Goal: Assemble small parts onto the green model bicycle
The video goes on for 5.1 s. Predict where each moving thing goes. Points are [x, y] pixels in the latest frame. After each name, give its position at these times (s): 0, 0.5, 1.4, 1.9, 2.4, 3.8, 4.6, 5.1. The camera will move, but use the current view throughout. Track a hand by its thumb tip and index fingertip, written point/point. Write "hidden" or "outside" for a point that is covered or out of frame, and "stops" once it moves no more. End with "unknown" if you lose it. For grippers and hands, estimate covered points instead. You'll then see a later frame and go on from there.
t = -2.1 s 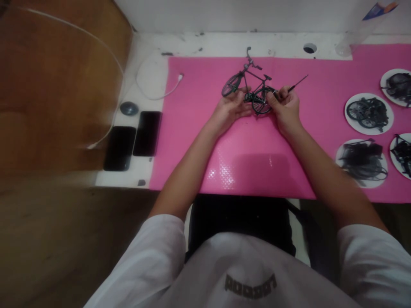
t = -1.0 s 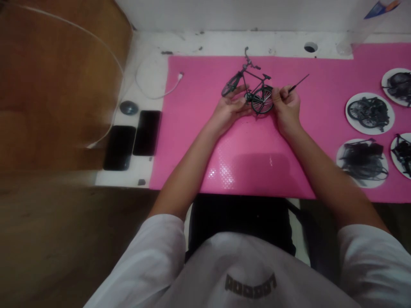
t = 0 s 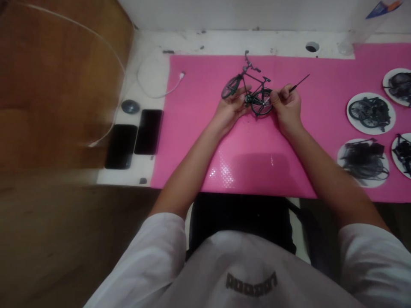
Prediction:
green model bicycle: [250, 90] [250, 89] [251, 89] [251, 88] [251, 89] [232, 79] [239, 83] [236, 84]
small black screwdriver: [294, 87] [295, 87] [295, 88] [294, 87] [294, 88] [264, 101] [263, 107] [265, 107]
left hand: [250, 89]/[250, 85] [251, 89]/[251, 85] [254, 107]/[252, 88] [254, 107]/[252, 88] [254, 108]/[254, 88] [253, 97]/[243, 88] [258, 102]/[246, 85] [255, 100]/[247, 88]
right hand: [272, 91]/[277, 95] [272, 90]/[276, 94] [273, 92]/[276, 95] [273, 91]/[273, 94] [274, 91]/[277, 95] [256, 101]/[257, 101] [251, 106]/[258, 111] [256, 102]/[263, 112]

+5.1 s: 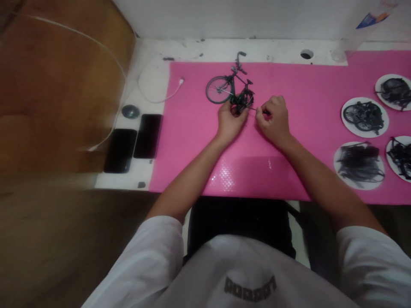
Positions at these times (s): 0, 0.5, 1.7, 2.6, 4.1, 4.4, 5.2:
green model bicycle: [234, 89] [235, 89] [235, 89] [233, 89] [225, 88] [237, 89] [248, 85]
small black screwdriver: [262, 111] [262, 110] [262, 111] [259, 111] [255, 115] [257, 119] [258, 120]
left hand: [252, 105]/[244, 93] [251, 108]/[245, 98] [252, 106]/[246, 99] [251, 106]/[244, 98] [248, 99]/[236, 94] [256, 108]/[246, 95] [255, 98]/[255, 100]
right hand: [253, 107]/[260, 116] [253, 107]/[258, 114] [252, 106]/[256, 113] [256, 106]/[255, 119] [253, 107]/[256, 109] [256, 105]/[255, 101] [258, 105]/[259, 99]

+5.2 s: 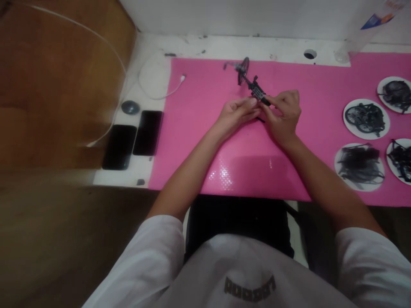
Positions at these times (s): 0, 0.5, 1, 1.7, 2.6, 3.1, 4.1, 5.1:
green model bicycle: [251, 84] [243, 77] [234, 73] [237, 72] [240, 71] [240, 73] [240, 76] [216, 122]
small black screwdriver: [260, 119] [256, 119] [248, 128] hidden hidden [241, 129] [259, 118] [259, 122]
left hand: [258, 97]/[258, 99] [248, 90]/[249, 97] [240, 86]/[240, 94] [244, 88]/[243, 96] [247, 92]/[245, 96] [245, 96]/[245, 98] [248, 96]/[246, 96] [224, 145]/[227, 141]
right hand: [261, 104]/[262, 98] [249, 115]/[249, 109] [243, 128]/[241, 127] [244, 127]/[242, 132] [242, 128]/[242, 131] [242, 129]/[242, 130] [268, 115]/[268, 117] [255, 153]/[258, 153]

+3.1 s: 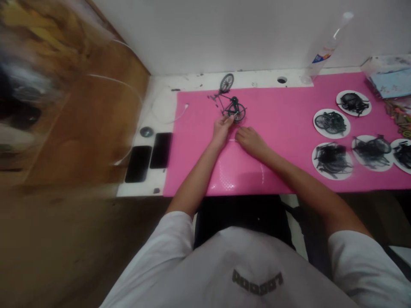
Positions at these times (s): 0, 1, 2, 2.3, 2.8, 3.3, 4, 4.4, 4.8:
green model bicycle: [229, 100] [229, 102] [214, 136] [215, 141] [223, 145] [227, 148] [232, 149] stops
small black screwdriver: [234, 140] [247, 130] stops
left hand: [234, 116]/[235, 116] [237, 115]/[236, 114] [221, 153]/[224, 150] [222, 157]/[225, 154] [226, 165]/[230, 156] [229, 165]/[232, 157] [237, 173]/[236, 157] [238, 173]/[236, 161] [239, 176]/[238, 160]
right hand: [236, 140]/[235, 141] [254, 127]/[254, 129] [246, 156]/[249, 157] [245, 169]/[247, 167] [239, 176]/[243, 172] [239, 173]/[243, 172] [240, 169]/[243, 167] [241, 172]/[242, 165] [240, 173]/[243, 168]

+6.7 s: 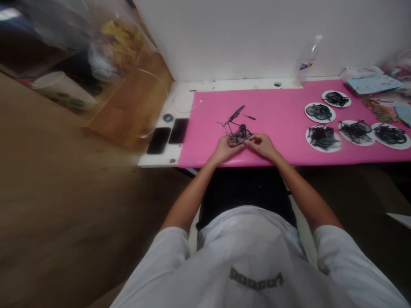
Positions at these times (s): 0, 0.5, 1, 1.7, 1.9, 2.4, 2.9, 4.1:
green model bicycle: [238, 127] [220, 120] [221, 120] [221, 120] [222, 121] [222, 121] [220, 120] [224, 121]
left hand: [246, 145]/[242, 137] [234, 134]/[227, 129] [235, 134]/[228, 129] [234, 135]/[228, 129] [235, 135]/[229, 129] stops
right hand: [244, 142]/[246, 143] [244, 142]/[246, 142] [245, 143]/[245, 143] [245, 143]/[245, 144] [245, 144]/[244, 144] [244, 144]/[244, 144] [246, 137]/[244, 136] [248, 125]/[247, 125]

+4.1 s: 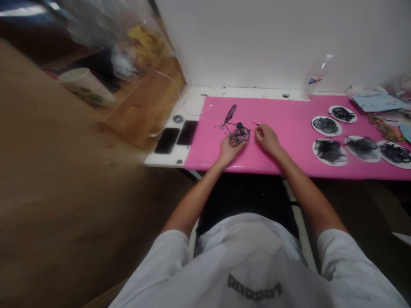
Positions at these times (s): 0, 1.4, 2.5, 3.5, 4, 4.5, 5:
green model bicycle: [234, 127] [243, 131] [246, 133] stops
left hand: [247, 142]/[240, 134] [253, 148]/[246, 141] [254, 149]/[248, 142] stops
right hand: [257, 133]/[255, 133] [256, 145]/[254, 145] [255, 145]/[254, 145] [255, 145]/[255, 143] [254, 145]/[254, 143] stops

